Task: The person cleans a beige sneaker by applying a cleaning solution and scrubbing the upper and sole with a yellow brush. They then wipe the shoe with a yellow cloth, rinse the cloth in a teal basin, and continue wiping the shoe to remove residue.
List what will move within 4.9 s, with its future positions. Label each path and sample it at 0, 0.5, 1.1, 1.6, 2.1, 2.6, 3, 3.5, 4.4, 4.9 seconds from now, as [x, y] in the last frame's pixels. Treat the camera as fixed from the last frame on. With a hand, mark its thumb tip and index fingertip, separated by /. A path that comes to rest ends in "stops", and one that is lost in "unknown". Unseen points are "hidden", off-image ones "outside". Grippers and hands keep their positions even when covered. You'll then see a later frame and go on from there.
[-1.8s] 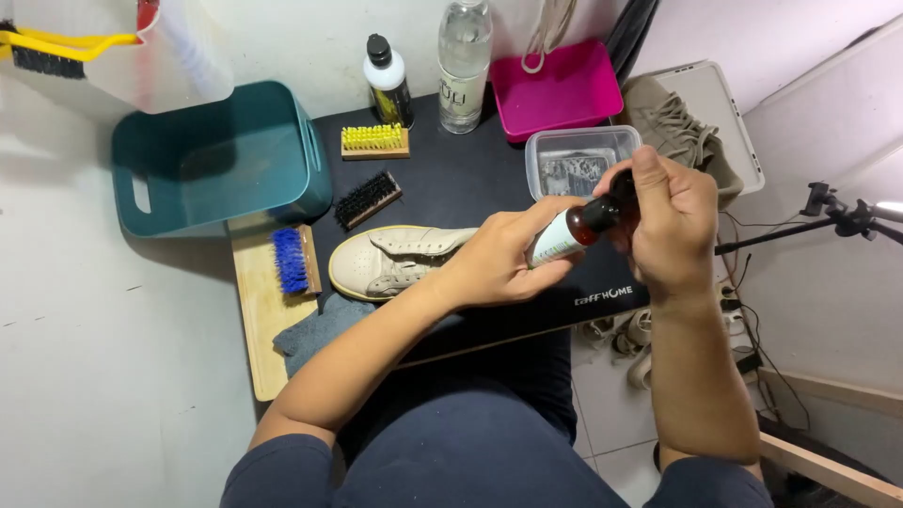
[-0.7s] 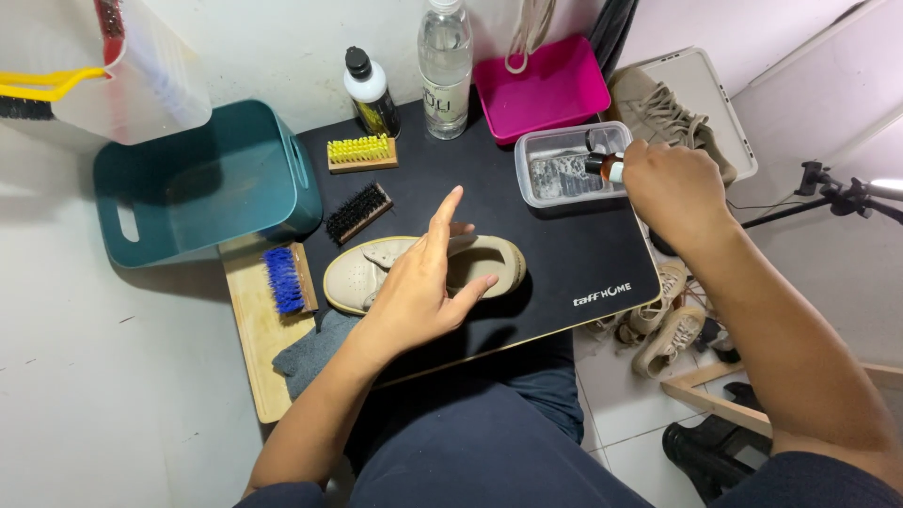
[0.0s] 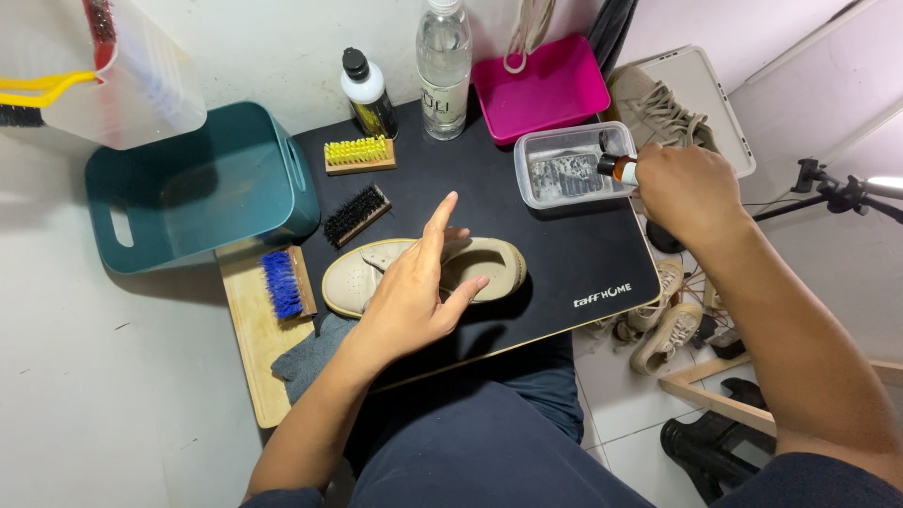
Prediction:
small brown bottle with white and green label: [641, 174] [644, 175] [646, 179] [622, 190] [500, 221] [411, 142] [406, 130] [408, 117] stops
left hand: [481, 285]/[454, 197] [480, 286]/[453, 198] [489, 284]/[464, 203] [530, 257]/[518, 170] [513, 207]/[502, 180] [369, 274]/[347, 238] [332, 327]/[318, 301] [319, 331]/[305, 306] [346, 322]/[336, 295] [338, 319]/[332, 306]
right hand: [659, 186]/[666, 175] [661, 191]/[669, 178] [666, 202]/[668, 190] [595, 229]/[623, 200] [467, 253]/[474, 249] [378, 167]/[384, 133] [379, 151]/[376, 103] [364, 226]/[320, 178] [357, 214]/[348, 189] [344, 166]/[326, 140]

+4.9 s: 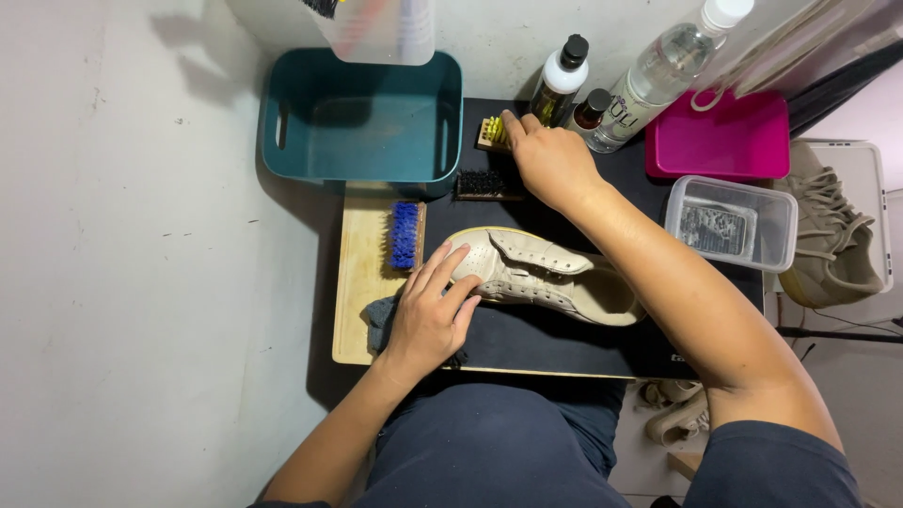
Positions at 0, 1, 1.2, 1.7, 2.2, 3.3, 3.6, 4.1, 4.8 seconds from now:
yellow-bristled wooden brush: [508, 135] [507, 146] [512, 149] [729, 224] [795, 216] [708, 234] [723, 228] [768, 228] [806, 233]
beige sneaker without laces: [542, 277] [542, 277] [542, 277] [542, 277] [550, 281] [573, 307] [564, 304] [566, 303] [553, 292]
left hand: [480, 296]/[478, 282] [480, 297]/[477, 283] [483, 299]/[481, 285] [560, 323]/[559, 300] [685, 346]/[700, 312] [602, 404]/[571, 372] [589, 385]/[560, 366] [596, 379]/[574, 345] [572, 328]/[572, 328]
right hand: [520, 150]/[513, 120] [524, 146]/[526, 145] [530, 150]/[531, 147] [755, 242]/[730, 215] [860, 214]/[821, 195] [743, 258]/[730, 223] [750, 260]/[752, 223] [789, 260]/[813, 226] [889, 246]/[847, 237]

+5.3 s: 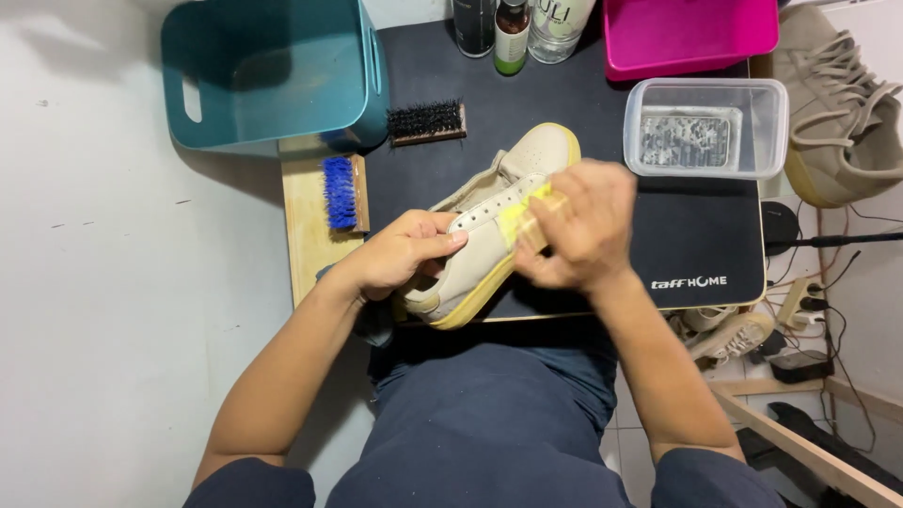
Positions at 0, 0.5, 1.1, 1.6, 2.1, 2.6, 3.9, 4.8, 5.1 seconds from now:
yellow-bristled wooden brush: [531, 217] [512, 237] [506, 258] [545, 215] [476, 275] [540, 208] [535, 242] [433, 343] [449, 335]
beige sneaker without laces: [490, 229] [492, 221] [501, 219] [498, 223] [509, 212] [500, 220] [510, 218] [505, 229] [501, 232]
left hand: [466, 237]/[467, 251] [477, 233]/[475, 253] [472, 232]/[478, 259] [476, 237]/[495, 254] [473, 235]/[488, 260] [474, 244]/[481, 268] [472, 238]/[473, 267] [471, 244]/[482, 259] [472, 244]/[482, 259]
right hand: [510, 242]/[535, 206] [483, 258]/[514, 219] [485, 269]/[496, 248] [516, 219]/[546, 192] [448, 329]/[449, 294] [513, 212]/[537, 187] [502, 262]/[526, 229] [397, 383]/[403, 362] [410, 373]/[434, 338]

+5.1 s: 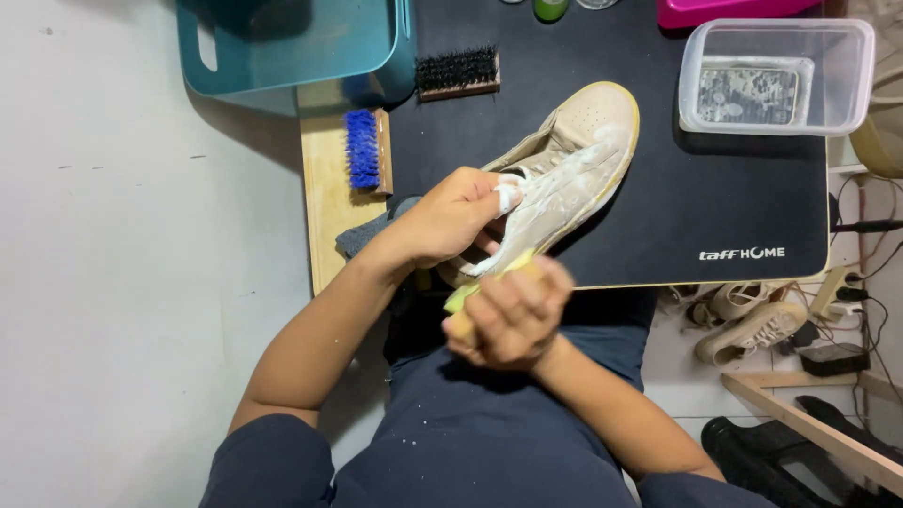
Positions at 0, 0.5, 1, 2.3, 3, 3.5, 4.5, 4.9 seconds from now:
yellow-bristled wooden brush: [490, 295] [494, 305] [553, 271] [543, 269] [519, 273] [581, 199] [535, 267] [551, 250]
beige sneaker without laces: [546, 185] [543, 201] [541, 206] [557, 187] [556, 185] [560, 186] [581, 174] [582, 175]
left hand: [512, 198]/[523, 216] [518, 211]/[526, 230] [509, 207]/[514, 226] [519, 192]/[509, 219] [516, 189]/[510, 226] [523, 189]/[507, 227] [544, 191]/[523, 224] [550, 192]/[541, 232]
right hand: [446, 335]/[472, 298] [452, 332]/[468, 316] [513, 276]/[549, 247] [509, 325]/[499, 299] [484, 340]/[471, 302] [545, 227]/[564, 187] [518, 326]/[511, 282] [530, 302]/[524, 258]

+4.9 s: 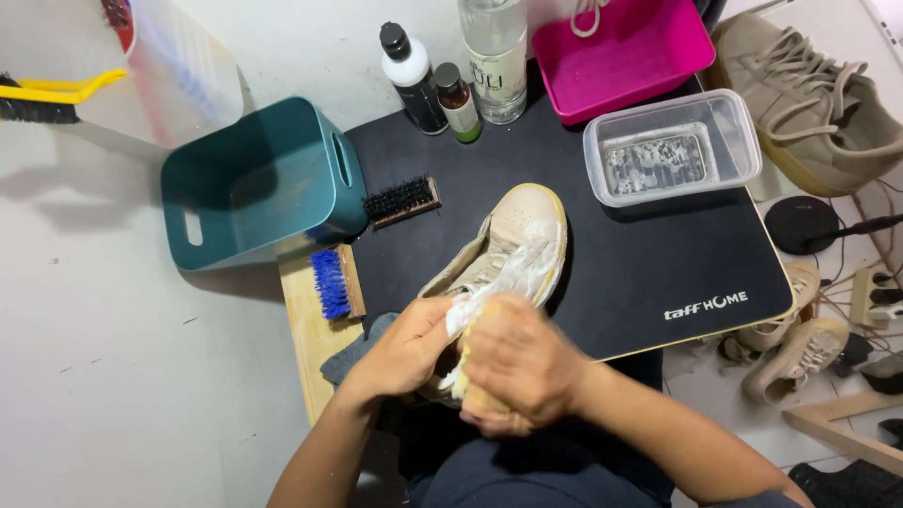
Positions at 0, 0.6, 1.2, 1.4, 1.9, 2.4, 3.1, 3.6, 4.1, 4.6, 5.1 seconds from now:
yellow-bristled wooden brush: [484, 360] [503, 345] [545, 255] [506, 313] [540, 263] [494, 338] [532, 289] [489, 326] [452, 407] [498, 330] [538, 255]
beige sneaker without laces: [498, 284] [495, 289] [485, 293] [491, 290] [482, 294] [488, 290] [483, 294] [484, 292] [481, 291] [484, 293] [480, 301]
left hand: [472, 306]/[474, 343] [471, 310]/[469, 346] [459, 310]/[466, 345] [455, 306]/[462, 341] [456, 308]/[465, 345] [453, 305]/[454, 335] [449, 308]/[461, 336] [451, 309]/[460, 341] [444, 303]/[431, 335] [450, 311]/[453, 345] [460, 321]/[461, 353]
right hand: [469, 418]/[463, 371] [475, 403]/[479, 356] [518, 272]/[538, 240] [493, 404]/[487, 367] [514, 275]/[532, 246] [460, 415]/[467, 378] [501, 297]/[530, 277] [435, 395]/[465, 369] [431, 463]/[425, 453] [467, 382]/[471, 353] [508, 260]/[531, 240]

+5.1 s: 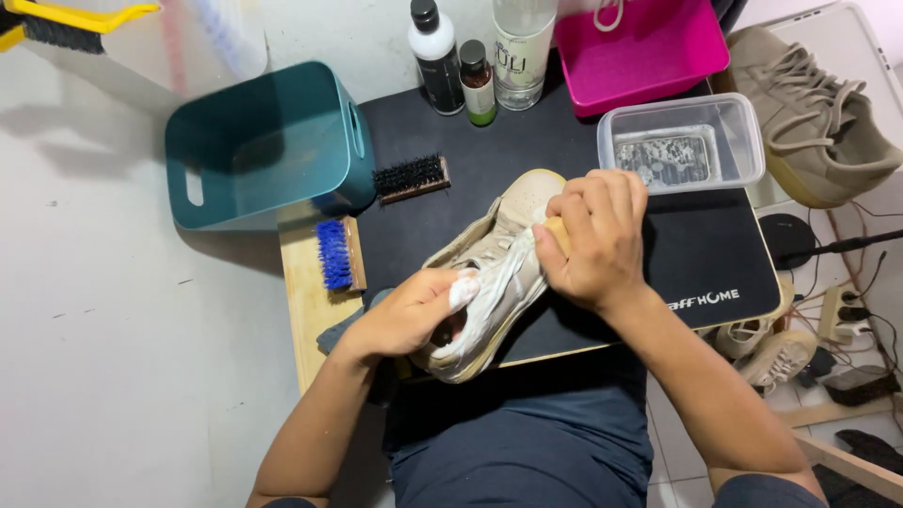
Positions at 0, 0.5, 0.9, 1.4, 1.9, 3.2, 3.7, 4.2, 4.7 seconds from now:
yellow-bristled wooden brush: [559, 230] [478, 326] [479, 355] [577, 326] [671, 267] [696, 273] stops
beige sneaker without laces: [492, 275] [507, 262] [507, 267] [519, 273] [504, 287] [502, 287] [512, 271] stops
gray and yellow cloth: [347, 332] [347, 332] [347, 332] [347, 332] [379, 346] [589, 254] [603, 278] [596, 305] [604, 295]
left hand: [477, 288]/[475, 321] [482, 283]/[475, 318] [478, 287]/[469, 322] [515, 324]/[507, 326] [389, 367]/[366, 331] [516, 367]/[501, 327] [514, 356]/[501, 327] [521, 372]/[505, 338] [516, 360]/[503, 342]
right hand: [532, 230]/[553, 214] [454, 401]/[456, 366] [451, 432]/[452, 400] [603, 352]/[583, 335] [654, 287]/[705, 267] [547, 254]/[539, 223] [562, 278]/[571, 285] [557, 312]/[564, 328] [567, 294]/[573, 313]

